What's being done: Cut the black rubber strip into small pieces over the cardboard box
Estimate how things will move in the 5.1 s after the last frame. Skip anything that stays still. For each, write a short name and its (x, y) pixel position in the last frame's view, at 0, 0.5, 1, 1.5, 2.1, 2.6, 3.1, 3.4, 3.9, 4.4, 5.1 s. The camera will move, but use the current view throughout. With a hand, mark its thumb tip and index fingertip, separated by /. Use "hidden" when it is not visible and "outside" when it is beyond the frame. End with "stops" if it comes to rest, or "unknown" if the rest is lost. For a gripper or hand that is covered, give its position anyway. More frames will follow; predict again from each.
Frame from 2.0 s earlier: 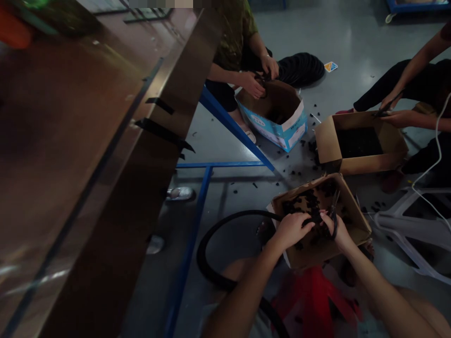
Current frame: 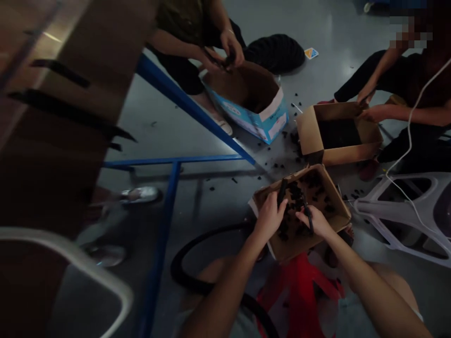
long black rubber strip: (176, 265) (174, 264) (174, 262) (165, 262) (156, 254) (160, 249) (166, 247) (158, 249) (164, 256) (173, 258) (177, 256)
black-handled scissors: (307, 208) (306, 208) (305, 210) (303, 214) (305, 220) (303, 219) (302, 220) (303, 223) (305, 214) (312, 207) (323, 201)
left hand: (283, 200)/(283, 194) (285, 202)/(285, 199) (282, 204)/(281, 203) (288, 215)/(286, 216) (281, 215)/(280, 211) (281, 217)/(281, 212) (282, 218)/(284, 216) (279, 217)/(281, 214) (286, 220)/(286, 215) (298, 220)/(299, 216) (291, 205)/(283, 213)
right hand: (296, 213)/(300, 214) (297, 210)/(299, 213) (296, 213)/(304, 219) (293, 217)/(303, 224) (293, 222)/(306, 233) (293, 220)/(302, 232) (291, 222)/(299, 233) (288, 224)/(299, 235) (294, 214)/(298, 225) (302, 205)/(300, 216) (312, 194)/(307, 207)

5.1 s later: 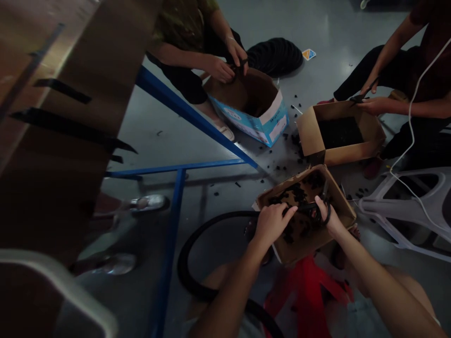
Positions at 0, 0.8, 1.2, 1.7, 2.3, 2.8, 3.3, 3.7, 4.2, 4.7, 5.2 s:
long black rubber strip: (183, 263) (173, 262) (170, 263) (176, 258) (178, 259) (174, 259) (179, 255) (181, 255) (182, 262) (178, 262) (182, 262)
black-handled scissors: (326, 202) (313, 210) (311, 210) (313, 210) (316, 211) (312, 214) (312, 217) (313, 215) (318, 208) stops
left hand: (295, 207)/(287, 216) (286, 202)/(278, 206) (283, 199)/(274, 200) (290, 205)/(284, 204) (293, 212)/(290, 208) (287, 212)/(286, 206) (287, 213)/(286, 210) (286, 216)/(285, 214) (291, 220)/(288, 218) (288, 218)/(283, 215) (290, 221)/(285, 224)
right hand: (315, 196)/(310, 209) (303, 211)/(306, 214) (302, 213)/(306, 216) (303, 210)/(307, 219) (307, 214)/(310, 224) (303, 215)/(309, 231) (300, 215)/(304, 229) (301, 213)/(305, 228) (307, 205)/(305, 216) stops

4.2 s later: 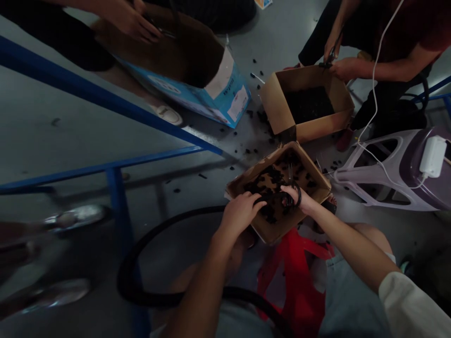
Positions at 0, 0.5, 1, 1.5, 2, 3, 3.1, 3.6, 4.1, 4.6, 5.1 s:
left hand: (265, 202)/(262, 201) (261, 202)/(256, 199) (264, 204)/(260, 207) (265, 205)/(260, 206) (264, 205)/(260, 207) (265, 205)/(261, 202) (266, 203)/(263, 200) (272, 203)/(268, 207) (269, 199)/(266, 210) (265, 197)/(264, 202) (265, 199)/(266, 196)
right hand: (280, 184)/(280, 196) (280, 187)/(281, 194) (281, 187)/(282, 194) (282, 187)/(282, 194) (280, 187)/(281, 196) (280, 189)/(283, 196) (282, 188)/(284, 194) (278, 194)/(281, 201) (280, 185)/(281, 195) (279, 187)/(275, 187) (284, 179)/(282, 182)

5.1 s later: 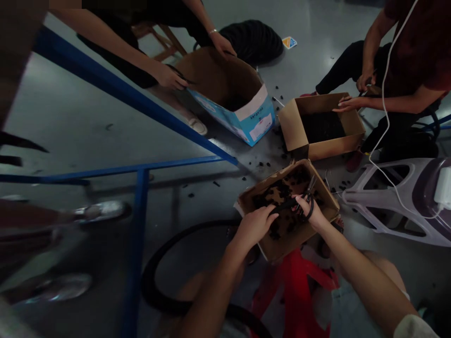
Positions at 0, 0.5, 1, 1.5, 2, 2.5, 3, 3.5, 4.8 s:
long black rubber strip: (148, 278) (148, 277) (144, 280) (140, 280) (137, 274) (133, 277) (137, 272) (135, 276) (138, 271)
black-handled scissors: (309, 197) (304, 200) (298, 205) (292, 206) (292, 204) (293, 208) stops
left hand: (276, 213)/(276, 210) (266, 199)/(268, 194) (262, 197)/(264, 194) (269, 203)/(268, 201) (269, 211)/(271, 204) (270, 204)/(268, 200) (272, 213)/(272, 207) stops
right hand: (296, 195)/(292, 197) (291, 204)/(295, 204) (288, 214)/(292, 209) (287, 219)/(288, 212) (285, 214)/(290, 211) (290, 219)/(295, 225) (286, 215)/(294, 224) (283, 216)/(291, 226) (280, 217)/(290, 225)

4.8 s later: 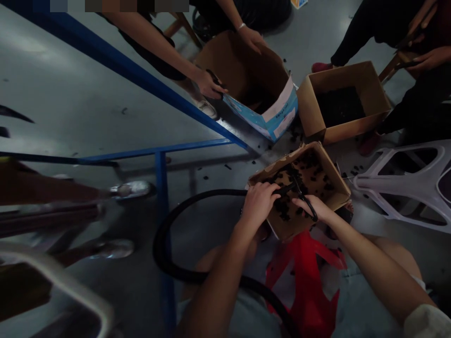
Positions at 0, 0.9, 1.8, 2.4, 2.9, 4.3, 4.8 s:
long black rubber strip: (159, 244) (163, 248) (168, 249) (166, 251) (170, 257) (166, 242) (162, 246)
left hand: (278, 196)/(280, 190) (279, 193)/(281, 188) (275, 193)/(281, 190) (278, 185)/(278, 191) (238, 168)/(246, 175) (281, 193)/(281, 191) (276, 195)/(275, 192)

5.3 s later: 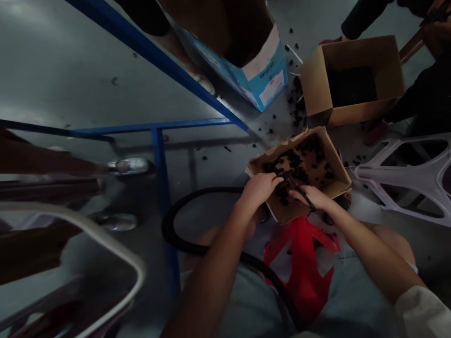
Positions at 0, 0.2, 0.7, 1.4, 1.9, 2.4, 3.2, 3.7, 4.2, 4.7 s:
long black rubber strip: (168, 225) (169, 224) (173, 227) (185, 203) (193, 192) (201, 183) (195, 185) hidden hidden hidden
black-handled scissors: (297, 189) (298, 188) (300, 183) (301, 190) (301, 186) (302, 183) (302, 185) (301, 181) (304, 183) (307, 181)
left hand: (282, 179)/(276, 187) (283, 184)/(280, 186) (279, 182)/(279, 179) (276, 179)/(279, 174) (280, 176)/(283, 173) (277, 183)/(281, 175) (279, 182)/(284, 175) (277, 180)/(283, 173) (277, 176)/(283, 171) (280, 180)/(287, 176)
right hand: (288, 193)/(297, 202) (288, 191)/(300, 202) (291, 183)/(298, 197) (291, 189)/(296, 199) (293, 189)/(292, 194) (295, 187)/(299, 191) (291, 185)/(292, 191) (289, 188)/(290, 186) (292, 187)/(292, 188) (294, 180)/(291, 180)

